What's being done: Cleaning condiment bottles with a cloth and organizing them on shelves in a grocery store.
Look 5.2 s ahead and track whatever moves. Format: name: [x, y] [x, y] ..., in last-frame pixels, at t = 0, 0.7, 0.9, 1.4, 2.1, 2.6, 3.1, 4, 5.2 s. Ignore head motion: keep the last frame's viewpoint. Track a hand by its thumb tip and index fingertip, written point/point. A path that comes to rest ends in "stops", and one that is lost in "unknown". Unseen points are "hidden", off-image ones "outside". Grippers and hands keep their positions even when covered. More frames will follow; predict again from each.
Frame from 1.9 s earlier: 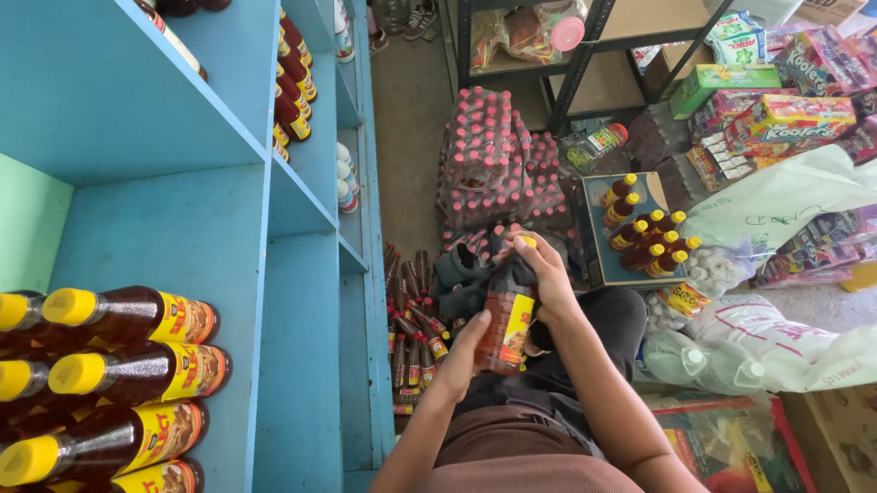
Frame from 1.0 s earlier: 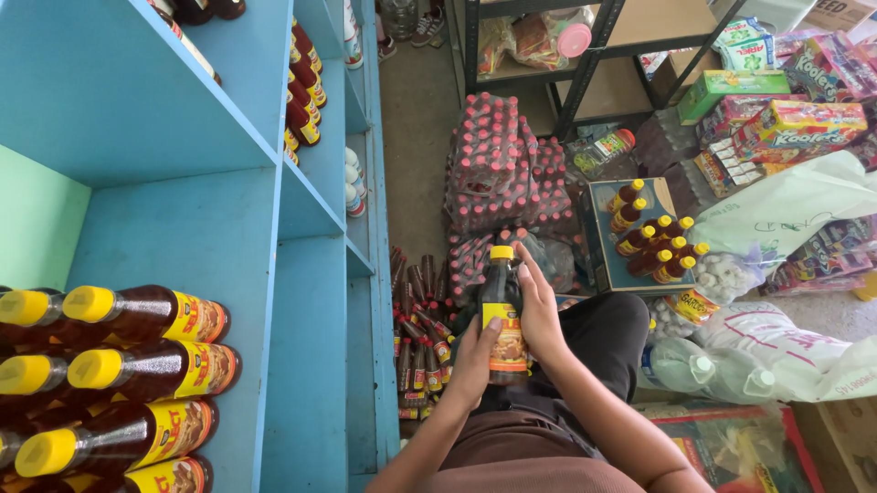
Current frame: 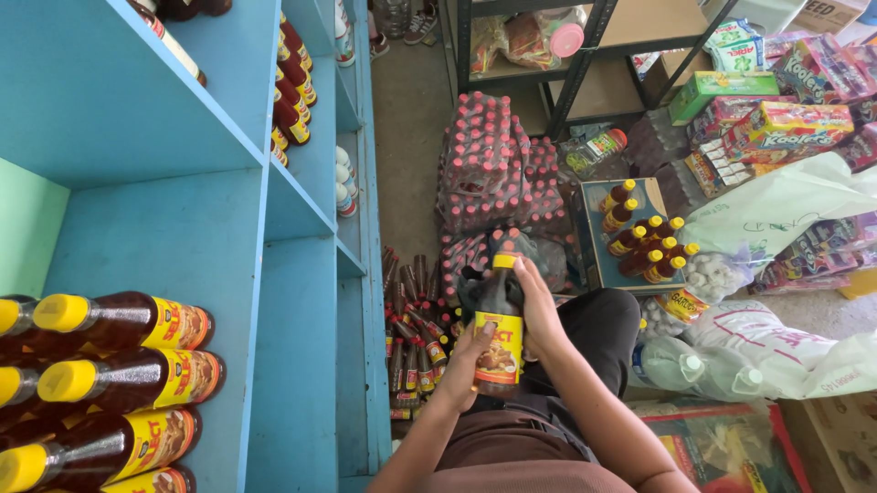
yellow-capped brown sauce bottle: [500, 326] [443, 300] [433, 291] [445, 308] [446, 307] [422, 302] [428, 304] [483, 320] [456, 341]
dark gray cloth: [480, 285] [488, 303] [474, 319] [470, 309] [482, 296] [477, 312] [443, 336] [489, 371] [515, 318]
left hand: [488, 328]/[502, 321] [426, 282]/[447, 291] [423, 283]/[450, 287] [433, 293]/[457, 293] [425, 285]/[450, 293] [425, 295]/[444, 299] [439, 321]/[458, 298] [522, 337]/[463, 291] [514, 339]/[463, 314]
right hand: [521, 265]/[503, 255] [496, 292]/[489, 278] [460, 320]/[461, 302] [465, 308]/[453, 294] [468, 299]/[465, 286] [452, 322]/[447, 312] [429, 351]/[420, 318] [508, 287]/[496, 299] [529, 292]/[506, 276]

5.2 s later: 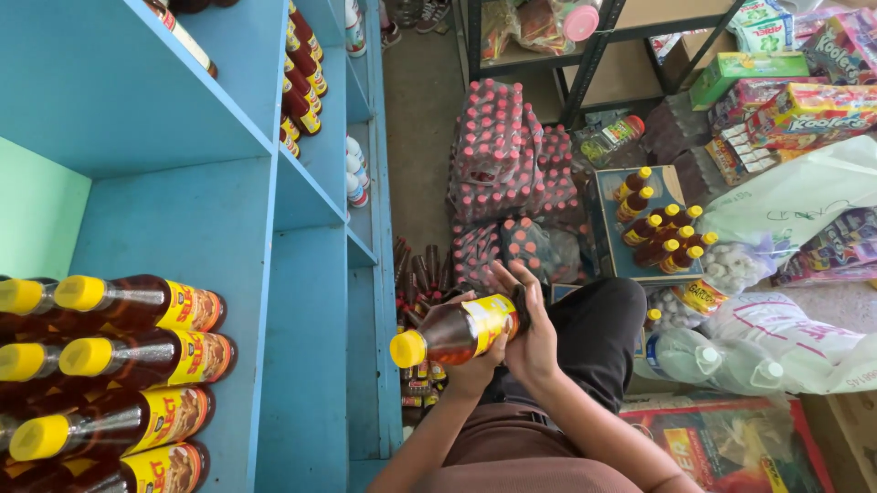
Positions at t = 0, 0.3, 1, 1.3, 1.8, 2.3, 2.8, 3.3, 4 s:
yellow-capped brown sauce bottle: [459, 330] [459, 314] [477, 317] [462, 305] [459, 310] [476, 314] [484, 319] [494, 319] [508, 325]
dark gray cloth: [519, 308] [508, 307] [515, 289] [505, 317] [492, 352] [500, 287] [504, 290] [522, 309] [446, 333]
left hand: [517, 329]/[467, 303] [510, 317]/[463, 295] [524, 324]/[472, 298] [514, 315]/[464, 293] [509, 321]/[458, 294] [523, 329]/[465, 293] [528, 333]/[474, 294] [520, 322]/[485, 293] [537, 336]/[510, 292]
right hand: [533, 282]/[511, 266] [518, 281]/[485, 268] [524, 263]/[487, 255] [514, 273]/[474, 275] [507, 268]/[467, 269] [520, 265]/[481, 258] [515, 263]/[475, 261] [519, 272]/[491, 278] [479, 273]/[469, 287]

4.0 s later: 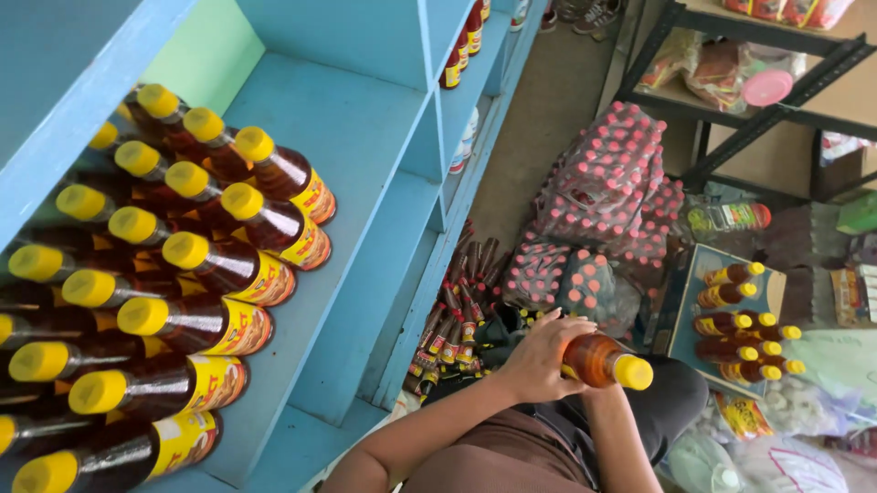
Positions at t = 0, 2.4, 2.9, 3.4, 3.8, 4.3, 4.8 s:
yellow-capped brown sauce bottle: [598, 360] hidden hidden [267, 92] stops
dark gray cloth: [502, 333] [552, 370] [550, 369] [561, 357] [659, 342] [610, 355] [586, 350]
right hand: [561, 295]/[544, 303] [596, 349]/[574, 343] [598, 356]/[576, 349] [630, 337]/[604, 324] [729, 357]/[695, 335] [609, 344]/[625, 328] [642, 344]/[627, 350]

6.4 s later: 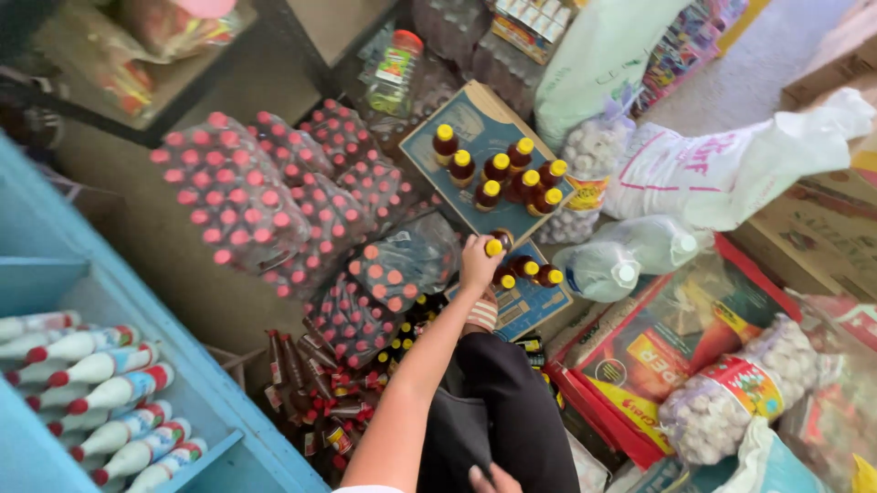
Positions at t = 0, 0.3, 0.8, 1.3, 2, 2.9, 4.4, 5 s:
dark gray cloth: [459, 431] [502, 414] [478, 404] [479, 406] [501, 375] [498, 394] [518, 388] [528, 384]
yellow-capped brown sauce bottle: [496, 244] [454, 362] [462, 453] [467, 437] [496, 412] [500, 435] [535, 437] [527, 433]
left hand: [501, 254]/[490, 242] [463, 370]/[451, 360] [478, 474]/[482, 439] [476, 442]/[467, 430] [492, 457]/[448, 406] [472, 476]/[506, 467] outside/[516, 454] outside/[494, 417]
right hand: [487, 466]/[483, 452] [511, 451]/[514, 437] [480, 478]/[480, 431] [470, 438]/[469, 413] [533, 361]/[535, 353] [523, 362]/[510, 356] [557, 373]/[553, 354] [543, 382]/[561, 361]

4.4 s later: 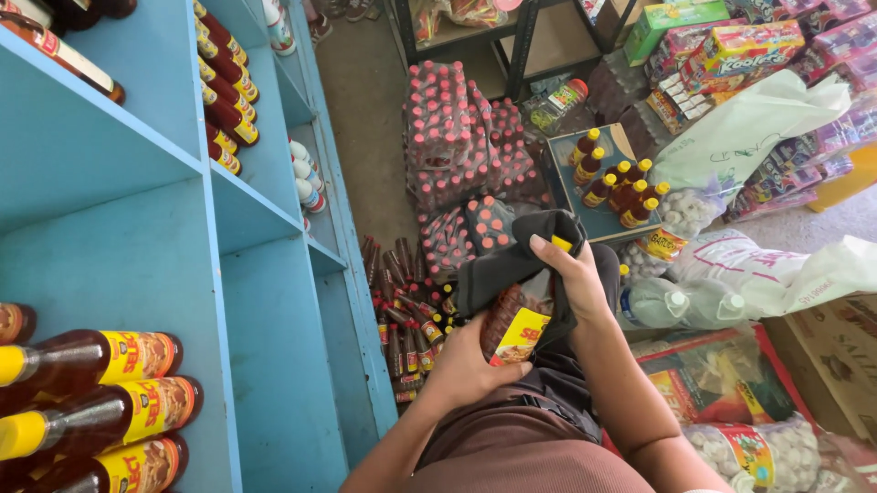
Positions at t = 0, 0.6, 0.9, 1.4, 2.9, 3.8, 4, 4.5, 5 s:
dark gray cloth: [504, 267] [513, 260] [489, 281] [514, 265] [505, 295] [429, 298] [420, 325] [421, 305] [428, 317]
yellow-capped brown sauce bottle: [525, 310] [516, 306] [502, 345] [458, 269] [471, 302] [494, 335] [466, 345] [497, 342] [499, 350]
left hand: [520, 373]/[509, 333] [529, 361]/[484, 303] [489, 361]/[516, 352] [453, 299]/[455, 281] [502, 328]/[452, 290] [514, 335]/[481, 296] [477, 351]/[457, 307] [510, 371]/[499, 306] [513, 367]/[488, 314]
right hand: [540, 245]/[535, 230] [527, 254]/[543, 233] [519, 251]/[516, 237] [467, 324]/[493, 266] [524, 279]/[499, 261] [479, 251]/[477, 264] [469, 255]/[470, 271] [460, 267]/[467, 271] [469, 278]/[474, 290]

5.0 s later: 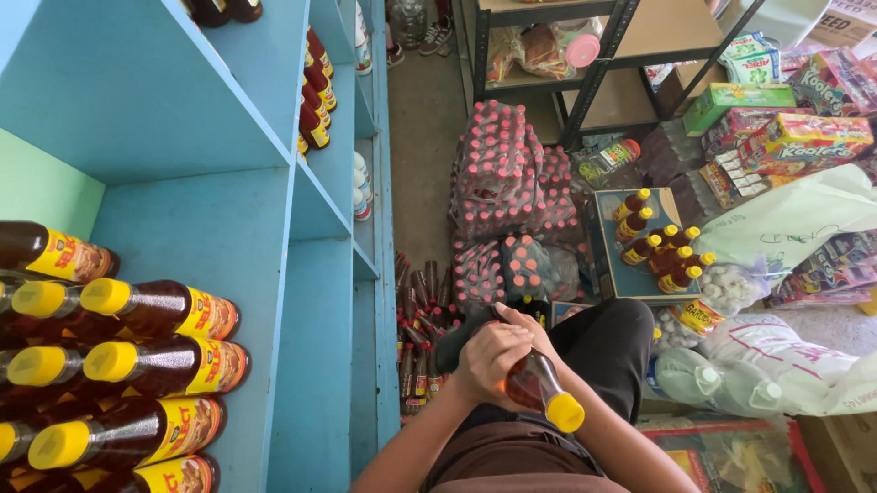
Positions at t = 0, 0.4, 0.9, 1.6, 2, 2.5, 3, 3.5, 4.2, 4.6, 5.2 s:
dark gray cloth: [459, 340] [453, 346] [518, 307] [493, 285] [482, 294] [496, 376] [495, 383] [493, 377] [503, 392] stops
yellow-capped brown sauce bottle: [534, 382] [553, 393] [495, 337] [473, 326] [456, 302] [474, 317] [477, 336] [469, 321] [484, 326] [486, 319] [489, 333]
left hand: [545, 402]/[530, 345] [557, 411]/[553, 360] [526, 354]/[490, 316] [476, 314]/[479, 306] [468, 309]/[472, 291] [492, 324]/[468, 293] [500, 349]/[472, 304] [484, 327]/[465, 297] [483, 319]/[474, 284] [514, 306]/[470, 280] [501, 321]/[489, 293]
right hand: [506, 310]/[508, 322] [519, 356]/[507, 321] [542, 338]/[515, 333] [501, 337]/[473, 294] [474, 373]/[471, 294] [508, 325]/[490, 300] [515, 313]/[472, 311] [506, 311]/[480, 305] [510, 298]/[476, 322] [510, 309]/[494, 328] [521, 309]/[482, 313]

